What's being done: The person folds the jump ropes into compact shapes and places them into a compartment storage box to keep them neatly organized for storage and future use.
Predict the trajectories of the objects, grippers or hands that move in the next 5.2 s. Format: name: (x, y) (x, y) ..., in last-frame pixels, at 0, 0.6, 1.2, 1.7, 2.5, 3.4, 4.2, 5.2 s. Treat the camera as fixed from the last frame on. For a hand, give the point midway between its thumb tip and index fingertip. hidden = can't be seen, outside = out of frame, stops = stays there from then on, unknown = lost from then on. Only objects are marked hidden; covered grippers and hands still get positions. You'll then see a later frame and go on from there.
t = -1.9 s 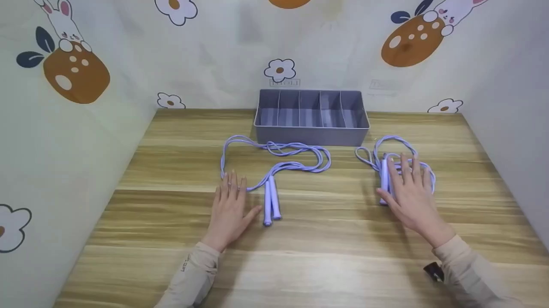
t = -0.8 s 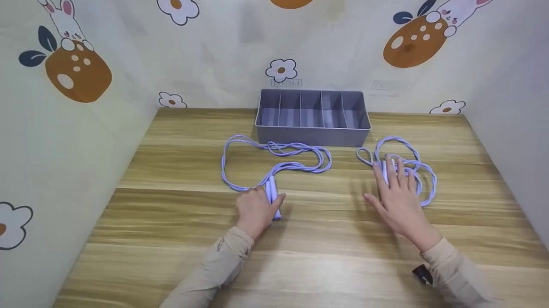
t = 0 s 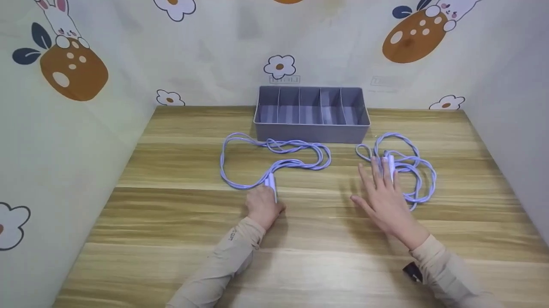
light purple jump rope: (270, 179) (266, 180) (259, 183) (254, 184) (273, 178) (307, 182) (306, 187) (275, 148)
left hand: (272, 206) (256, 199) (240, 196) (234, 197) (259, 197) (302, 205) (305, 214) (277, 165)
right hand: (353, 183) (351, 184) (351, 185) (353, 187) (346, 184) (311, 153) (305, 151) (305, 155)

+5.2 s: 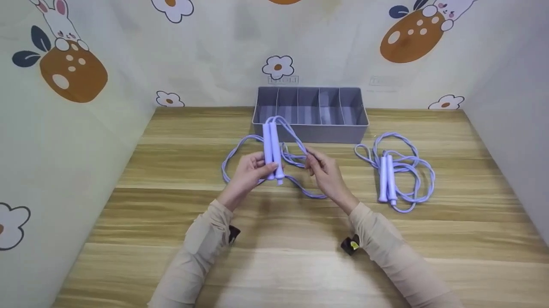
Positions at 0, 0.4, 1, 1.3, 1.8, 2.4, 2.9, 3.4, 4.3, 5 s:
light purple jump rope: (273, 149) (260, 140) (268, 140) (284, 154) (293, 181) (310, 186) (303, 172) (294, 165) (267, 142) (254, 127)
left hand: (275, 165) (264, 151) (267, 154) (273, 171) (277, 190) (283, 184) (285, 171) (282, 164) (258, 151) (246, 143)
right hand: (302, 155) (300, 162) (292, 178) (291, 185) (293, 183) (297, 180) (296, 162) (299, 163) (307, 169) (303, 174)

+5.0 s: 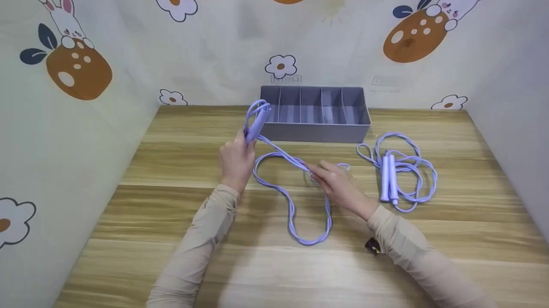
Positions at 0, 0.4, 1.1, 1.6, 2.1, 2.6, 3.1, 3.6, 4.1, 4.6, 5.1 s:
light purple jump rope: (256, 126) (271, 142) (295, 173) (305, 183) (310, 187) (303, 169) (295, 156) (283, 140) (267, 126) (231, 111) (240, 110)
left hand: (249, 141) (254, 159) (270, 176) (283, 175) (289, 177) (285, 164) (282, 158) (270, 144) (263, 137) (237, 122) (235, 125)
right hand: (305, 173) (301, 179) (300, 167) (303, 157) (300, 155) (298, 156) (304, 166) (309, 160) (309, 162) (318, 162) (304, 160)

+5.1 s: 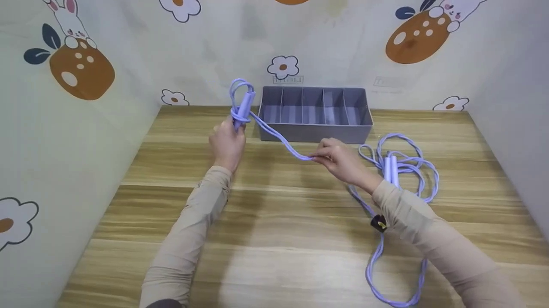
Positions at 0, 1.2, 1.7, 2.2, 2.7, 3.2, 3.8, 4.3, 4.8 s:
light purple jump rope: (243, 110) (300, 151) (311, 163) (296, 146) (278, 136) (277, 132) (257, 125) (276, 135) (292, 156)
left hand: (238, 126) (279, 154) (291, 157) (281, 151) (270, 145) (268, 143) (246, 142) (255, 150) (272, 160)
right hand: (306, 161) (296, 147) (297, 145) (295, 146) (293, 154) (292, 160) (299, 170) (295, 172) (294, 157)

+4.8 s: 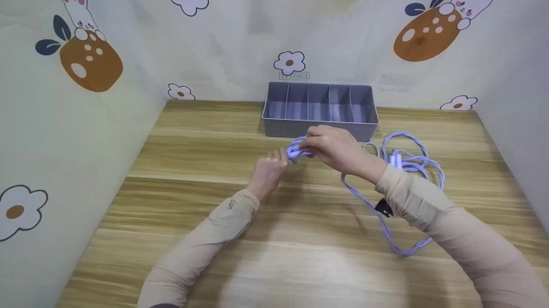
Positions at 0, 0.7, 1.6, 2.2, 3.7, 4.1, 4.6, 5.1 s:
light purple jump rope: (297, 151) (319, 186) (311, 148) (293, 129) (273, 129) (290, 150) (306, 169) (311, 175)
left hand: (276, 155) (299, 177) (287, 152) (272, 146) (252, 149) (265, 159) (279, 170) (283, 172)
right hand: (299, 152) (310, 146) (304, 153) (292, 162) (304, 171) (302, 157) (306, 140) (308, 134)

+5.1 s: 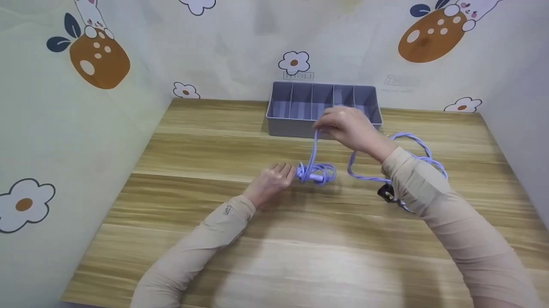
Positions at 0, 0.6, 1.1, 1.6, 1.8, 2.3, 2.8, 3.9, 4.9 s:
light purple jump rope: (314, 174) (318, 176) (317, 177) (319, 175) (319, 174) (316, 167) (318, 157) (301, 143) (286, 129)
left hand: (286, 171) (292, 173) (290, 172) (293, 172) (292, 171) (292, 167) (294, 159) (279, 151) (263, 143)
right hand: (312, 132) (314, 131) (312, 136) (311, 140) (310, 142) (309, 150) (305, 162) (294, 188) (311, 186)

